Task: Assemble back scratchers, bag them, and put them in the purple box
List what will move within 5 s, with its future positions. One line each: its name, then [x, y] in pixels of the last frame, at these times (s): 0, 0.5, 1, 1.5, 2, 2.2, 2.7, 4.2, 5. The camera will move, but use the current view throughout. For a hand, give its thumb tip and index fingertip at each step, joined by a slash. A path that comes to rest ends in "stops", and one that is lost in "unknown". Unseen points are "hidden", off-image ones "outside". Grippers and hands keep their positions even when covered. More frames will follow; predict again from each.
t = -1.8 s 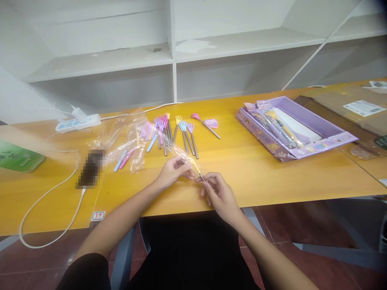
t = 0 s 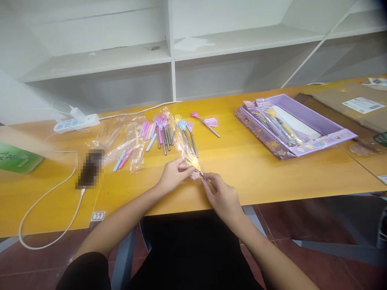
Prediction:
clear plastic bag: [181, 143] [173, 140] [178, 145] [176, 143] [180, 139] [179, 136] [184, 129] [170, 129] [162, 133]
left hand: [197, 168]/[194, 166] [188, 160]/[187, 157] [193, 164]/[190, 163] [193, 167]/[186, 159] [193, 169]/[186, 162] [193, 168]/[183, 158] [185, 157]/[184, 160] [181, 153]/[179, 156] [178, 151]/[176, 156]
right hand: [203, 181]/[204, 177] [204, 184]/[198, 174] [205, 183]/[198, 171] [205, 184]/[201, 180] [204, 185]/[196, 181] [206, 184]/[198, 181] [210, 183]/[203, 179] stops

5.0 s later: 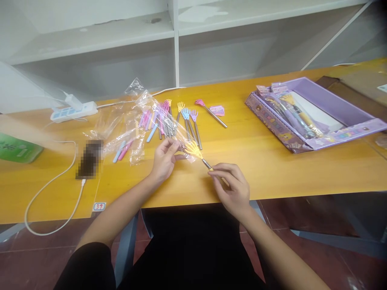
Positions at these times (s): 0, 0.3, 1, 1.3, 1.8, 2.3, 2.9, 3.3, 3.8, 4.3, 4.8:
yellow back scratcher: [208, 166] [208, 166] [206, 166] [205, 165] [193, 158] [185, 151] [181, 145] [182, 144] [187, 147] [187, 145] [186, 143]
clear plastic bag: [162, 122] [161, 125] [172, 136] [173, 137] [172, 136] [178, 143] [177, 141] [181, 142] [186, 146] [187, 143] [187, 140]
left hand: [180, 142]/[177, 147] [182, 144]/[181, 148] [200, 162]/[191, 156] [202, 165]/[194, 161] [191, 155]/[189, 148] [204, 170]/[203, 161] [204, 171]/[196, 167] [192, 152]/[195, 158] [200, 163]/[200, 159] [204, 172]/[203, 161] [203, 171]/[201, 162]
right hand: [216, 176]/[209, 174] [215, 177]/[209, 174] [213, 175]/[209, 172] [212, 174]/[208, 173] [211, 183]/[205, 176] [208, 174]/[199, 170] [198, 173]/[196, 167] [204, 174]/[196, 174] [202, 165]/[200, 158] [203, 165]/[202, 159] [200, 164]/[205, 154]

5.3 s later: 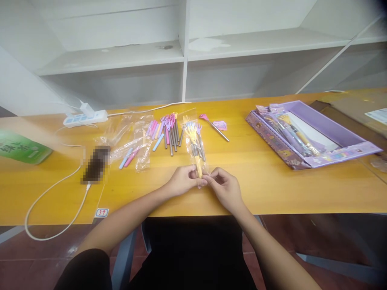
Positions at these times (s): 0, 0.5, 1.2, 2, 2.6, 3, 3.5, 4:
yellow back scratcher: [196, 155] [195, 155] [201, 172] [187, 188] [185, 191] [186, 184] [185, 189] [186, 190]
clear plastic bag: [196, 151] [196, 153] [202, 171] [188, 184] [186, 186] [187, 180] [187, 185] [189, 187]
left hand: [209, 183]/[204, 177] [208, 179]/[204, 178] [199, 170]/[198, 165] [177, 144]/[178, 139] [171, 145]/[173, 150] [175, 146]/[182, 142] [177, 151]/[183, 145] [180, 155]/[187, 146]
right hand: [205, 175]/[210, 183] [207, 174]/[208, 181] [202, 169]/[205, 172] [188, 185]/[192, 185] [188, 191]/[192, 188] [190, 186]/[189, 183] [229, 118]/[226, 118] [219, 124]/[219, 120]

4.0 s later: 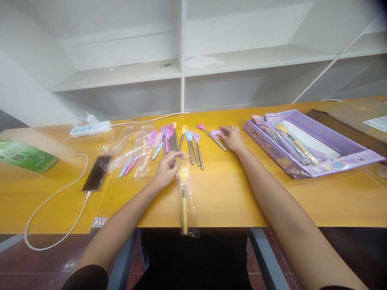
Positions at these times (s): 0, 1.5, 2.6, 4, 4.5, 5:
yellow back scratcher: [184, 199] [187, 202] [189, 208] stops
clear plastic bag: [187, 197] [189, 199] [191, 205] stops
small pink and purple label card: [217, 133] [212, 135] [199, 150] [192, 160] [191, 163] [190, 166]
left hand: [178, 164]/[185, 155] [180, 167]/[184, 157] [181, 170]/[190, 159] [173, 155]/[191, 158] stops
right hand: [218, 133]/[218, 129] [214, 138]/[217, 137] [200, 155]/[200, 154] [198, 158]/[198, 158] [198, 160]/[196, 160] [198, 163]/[190, 161]

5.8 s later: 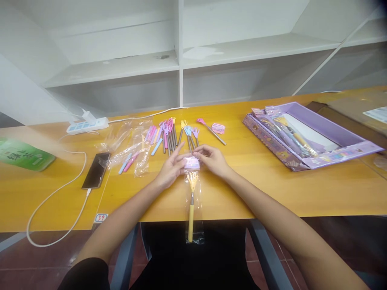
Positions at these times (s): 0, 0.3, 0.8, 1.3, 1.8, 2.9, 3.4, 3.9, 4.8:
yellow back scratcher: [192, 206] [191, 205] [186, 203] [186, 201] [184, 207] [275, 145] [287, 139] [295, 135] [295, 135]
clear plastic bag: [193, 202] [193, 201] [188, 199] [189, 197] [186, 202] [276, 138] [286, 135] [293, 133] [293, 133]
small pink and purple label card: [192, 164] [190, 162] [189, 161] [190, 160] [191, 165] [273, 97] [274, 105] [275, 111] [275, 111]
left hand: [186, 158]/[188, 146] [189, 161]/[189, 161] [187, 159]/[187, 158] [188, 159]/[188, 156] [190, 165]/[190, 167] [184, 158]/[183, 159] [190, 163]/[189, 164] [190, 171]/[193, 171] [184, 169]/[189, 171]
right hand: [193, 154]/[194, 154] [192, 157]/[192, 157] [195, 161]/[190, 161] [196, 156]/[194, 153] [190, 162]/[189, 159] [279, 136]/[274, 137] unknown

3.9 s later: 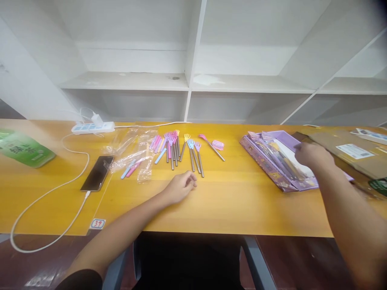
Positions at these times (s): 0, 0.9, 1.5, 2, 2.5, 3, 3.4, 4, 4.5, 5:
purple scratcher claw with metal rod: [200, 159] [200, 159] [204, 156] [208, 155] [211, 156] [215, 152] [220, 149] [220, 156] [219, 158] [218, 161]
purple plastic handle: hidden hidden hidden hidden hidden hidden [169, 135] [183, 174] [183, 171] [181, 170]
left hand: [193, 182]/[196, 182] [188, 179]/[192, 182] [190, 184]/[195, 187] [178, 165]/[182, 166] [165, 144]/[165, 142] [167, 143]/[165, 145] [174, 129]/[170, 138] [188, 173]/[188, 173] [187, 171]/[188, 172] [186, 170]/[187, 169]
right hand: [296, 147]/[291, 149] [206, 161]/[207, 164] [201, 161]/[205, 163] [207, 163]/[208, 164] [209, 162]/[209, 165] [211, 160]/[210, 165] [215, 153]/[212, 160] [215, 154]/[210, 159] [212, 158]/[207, 161] [209, 160]/[205, 167]

